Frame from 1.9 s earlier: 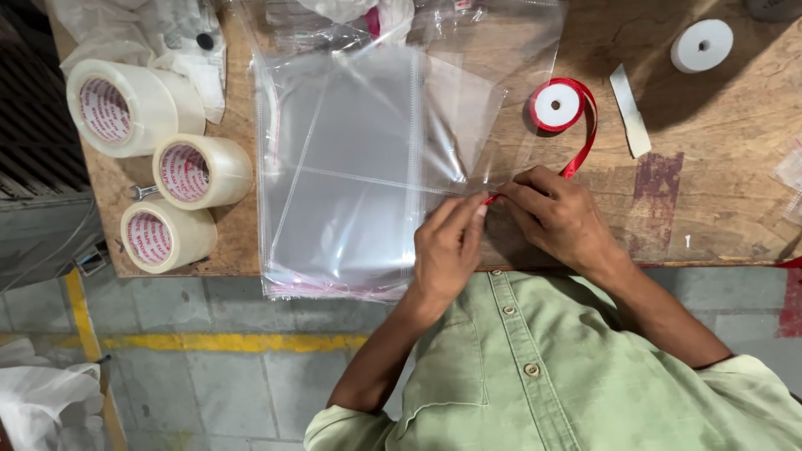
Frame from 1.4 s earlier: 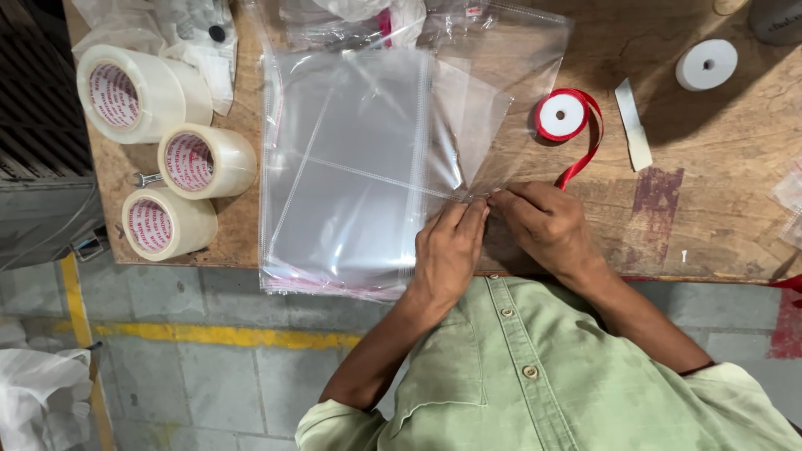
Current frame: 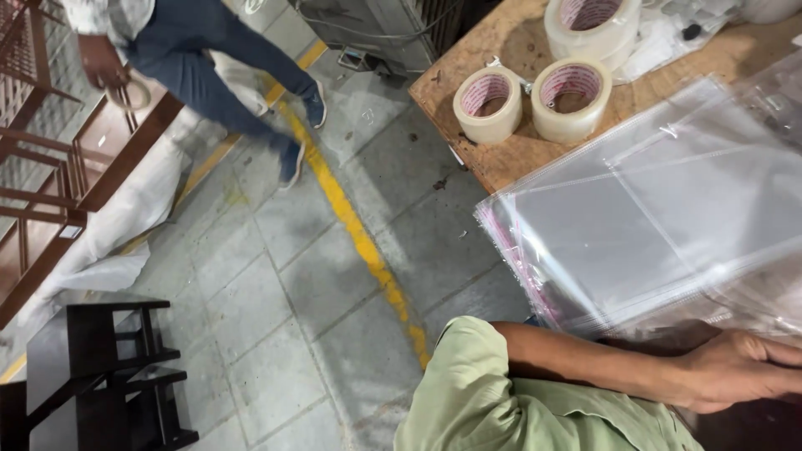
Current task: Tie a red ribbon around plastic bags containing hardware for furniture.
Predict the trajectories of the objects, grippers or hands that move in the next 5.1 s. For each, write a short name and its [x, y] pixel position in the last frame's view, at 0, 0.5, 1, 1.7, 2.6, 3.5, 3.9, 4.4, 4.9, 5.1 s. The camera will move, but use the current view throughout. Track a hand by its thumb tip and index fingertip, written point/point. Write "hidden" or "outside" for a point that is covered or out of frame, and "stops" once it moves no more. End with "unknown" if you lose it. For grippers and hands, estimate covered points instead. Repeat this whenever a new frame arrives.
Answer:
clear plastic bag with red ribbon tie: [758, 257] [792, 273] outside outside outside outside outside outside [698, 288] [634, 271]
left hand: [800, 385]/outside outside outside [753, 441]/[776, 434] [702, 443]/[760, 448] [731, 434]/[730, 435] [725, 425]/[719, 431] [725, 423]/[725, 412] [684, 305]/[677, 270] [636, 265]/[621, 238]

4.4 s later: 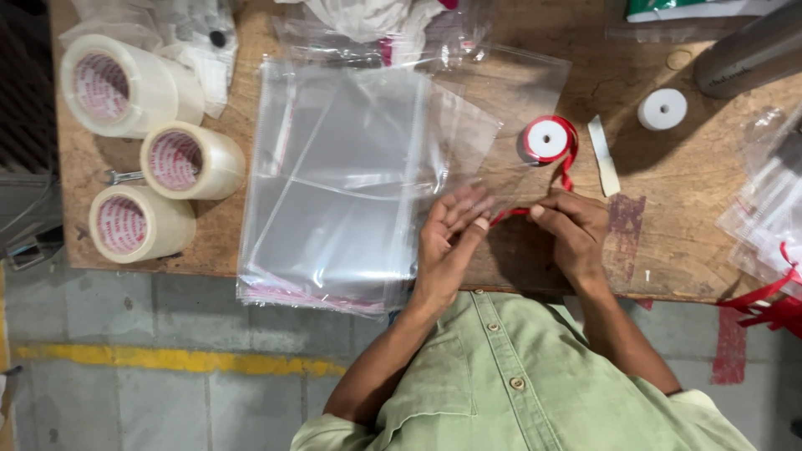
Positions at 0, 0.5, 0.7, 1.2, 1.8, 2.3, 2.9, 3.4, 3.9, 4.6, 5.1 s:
red ribbon spool: [546, 139] [546, 139] [546, 139] [546, 139] [546, 139] [546, 139] [546, 139] [546, 139] [546, 139] outside outside
clear plastic bag with red ribbon tie: [495, 125] [376, 139] [340, 167] [353, 163] [390, 165] [411, 152] [388, 169] [377, 173] [406, 174] [390, 167] [436, 136]
small knife with cream handle: [603, 155] [603, 155] [603, 155] [623, 155] [599, 210] [583, 190] [602, 197] [615, 179] [656, 150] [656, 144] [657, 140]
left hand: [475, 213]/[475, 199] [375, 168]/[356, 139] [327, 170]/[309, 150] [362, 199]/[310, 192] [527, 205]/[523, 179] [543, 207]/[542, 186] [544, 192]/[588, 166] [554, 180]/[543, 172] [528, 178]/[537, 146] [513, 232]/[530, 219] [548, 254]/[588, 254]
right hand: [543, 206]/[536, 211] [513, 218]/[512, 207] [515, 215]/[514, 193] [616, 169]/[637, 170] [596, 224]/[608, 205] [584, 208]/[594, 192] [596, 206]/[608, 193] [632, 191]/[630, 190] [636, 163]/[659, 140] outside [494, 127]/[520, 63]

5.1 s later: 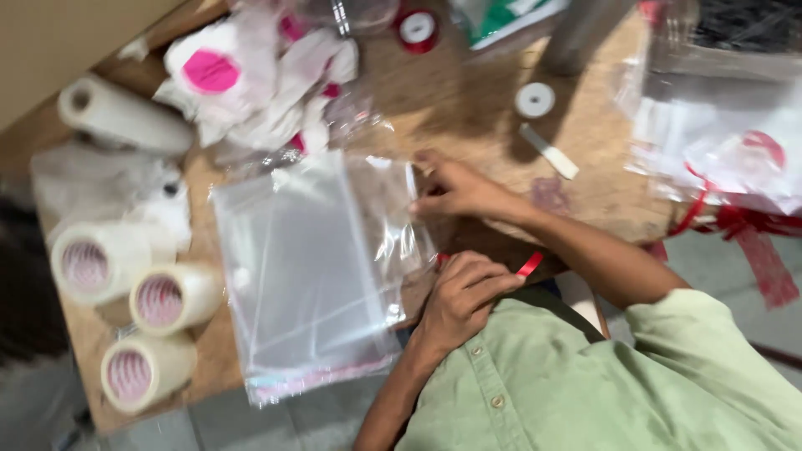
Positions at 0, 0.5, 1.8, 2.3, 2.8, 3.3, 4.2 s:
clear plastic bag with red ribbon tie: [363, 238] [372, 215] outside [793, 141] [732, 164] [738, 181] [738, 181]
cardboard box of hardware: [727, 31] [727, 31] outside outside outside [801, 11] hidden
left hand: [495, 291]/[517, 278] [501, 311]/[516, 301] [728, 55]/[732, 64] [754, 33]/[775, 26] [731, 57]/[742, 59] [692, 95]/[769, 47] [382, 291]/[348, 287]
right hand: [414, 210]/[414, 160] [468, 176]/[463, 169] outside [757, 228]/outside [762, 228]/outside outside [476, 249]/[468, 241]

